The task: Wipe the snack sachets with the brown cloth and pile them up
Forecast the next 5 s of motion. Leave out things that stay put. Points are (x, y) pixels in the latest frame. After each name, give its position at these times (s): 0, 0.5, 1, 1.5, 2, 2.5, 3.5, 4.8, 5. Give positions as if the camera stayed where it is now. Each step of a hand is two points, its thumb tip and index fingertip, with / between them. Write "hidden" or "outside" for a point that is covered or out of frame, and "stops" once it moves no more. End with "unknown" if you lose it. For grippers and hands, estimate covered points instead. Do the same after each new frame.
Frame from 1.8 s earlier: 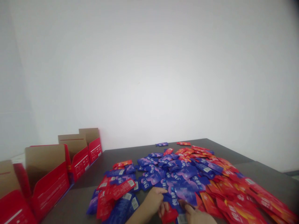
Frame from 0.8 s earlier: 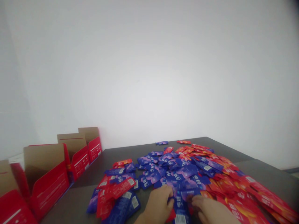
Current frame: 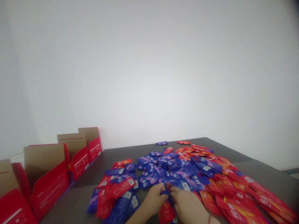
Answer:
brown cloth: (174, 200) (178, 215) (186, 213) (188, 200) (188, 202) (187, 199) (190, 183) (183, 177) (174, 186)
blue snack sachet: (167, 193) (165, 189) (169, 188) (165, 184) (164, 185) (131, 180) (118, 196) stops
blue snack sachet: hidden hidden hidden hidden hidden hidden (161, 182) (166, 174) hidden
left hand: (165, 200)/(167, 196) (167, 191)/(166, 193) (164, 186)/(164, 187) (161, 181)/(161, 184) (162, 184)/(162, 185) (123, 176)/(122, 182) (148, 172)/(147, 172) (165, 174)/(166, 174) (167, 180)/(170, 178)
right hand: (178, 203)/(169, 196) (177, 190)/(169, 182) (183, 186)/(175, 179) (178, 183)/(171, 177) (170, 189)/(163, 184) (176, 181)/(171, 175) (183, 160)/(180, 153) (185, 166)/(182, 156) (172, 179)/(167, 168)

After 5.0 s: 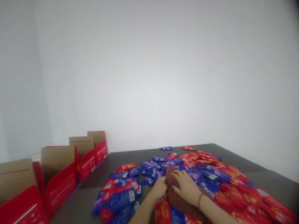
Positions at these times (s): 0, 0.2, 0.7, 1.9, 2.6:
left hand: (172, 187)/(175, 186) (170, 190)/(175, 189) (171, 184)/(173, 186) (170, 188)/(172, 186) (169, 176)/(169, 184)
right hand: (176, 186)/(172, 174) (176, 192)/(170, 179) (171, 187)/(169, 172) (178, 190)/(169, 184) (180, 187)/(171, 179)

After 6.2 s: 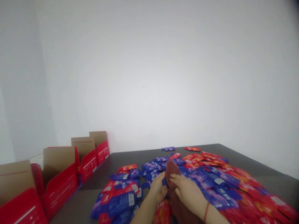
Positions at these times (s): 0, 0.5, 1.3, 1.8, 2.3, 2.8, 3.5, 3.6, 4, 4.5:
brown cloth: (177, 195) (185, 199) (194, 186) (180, 201) (174, 195) (175, 192) (190, 191) (188, 192) (189, 193) (187, 190)
blue snack sachet: hidden (168, 178) (171, 182) hidden hidden hidden (137, 174) (127, 182) stops
right hand: (179, 190)/(170, 181) (184, 183)/(176, 179) (192, 167)/(185, 159) (181, 186)/(172, 178) (174, 191)/(170, 177) (176, 187)/(170, 175) (186, 172)/(184, 163) stops

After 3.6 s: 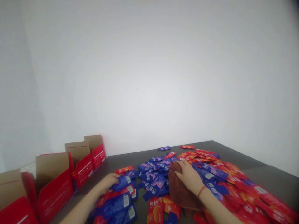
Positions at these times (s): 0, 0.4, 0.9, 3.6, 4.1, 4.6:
brown cloth: (181, 190) (182, 190) (181, 188) (176, 163) (177, 172) (193, 183)
left hand: (120, 182)/(122, 180) (146, 166)/(145, 164) (158, 169)/(153, 167) unknown
right hand: (177, 171)/(175, 163) (177, 173)/(175, 165) (179, 172)/(176, 164) (175, 150)/(174, 144) (178, 157)/(177, 154) (190, 164)/(188, 159)

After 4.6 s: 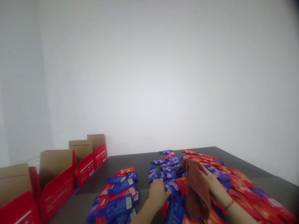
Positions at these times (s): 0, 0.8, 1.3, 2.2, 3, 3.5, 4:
brown cloth: (196, 189) (173, 202) (175, 204) (184, 208) (181, 206) (184, 201) (186, 198)
blue snack sachet: (170, 189) (166, 207) (166, 214) (168, 206) (166, 188) (168, 187) (170, 182)
left hand: (168, 193)/(165, 182) (172, 186)/(173, 187) (170, 183)/(174, 188) (175, 187)/(175, 188) (174, 191)/(176, 194) (172, 182)/(174, 188) (166, 179)/(167, 177)
right hand: (194, 169)/(191, 163) (179, 205)/(168, 190) (184, 215)/(168, 199) (184, 206)/(170, 185) (180, 198)/(176, 183) (186, 196)/(176, 179) (186, 187)/(180, 175)

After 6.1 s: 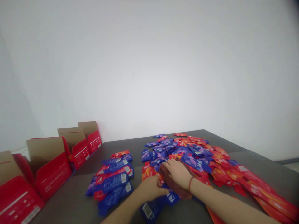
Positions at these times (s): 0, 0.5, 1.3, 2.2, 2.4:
brown cloth: (174, 182) (175, 160) (169, 186) (177, 190) (168, 191)
blue snack sachet: (170, 195) (175, 191) hidden hidden hidden
left hand: (168, 194)/(162, 190) (165, 192)/(161, 193) (163, 175)/(160, 174) unknown
right hand: (168, 172)/(164, 168) (170, 148)/(164, 144) (168, 185)/(162, 179) (173, 178)/(169, 177) (167, 194)/(159, 191)

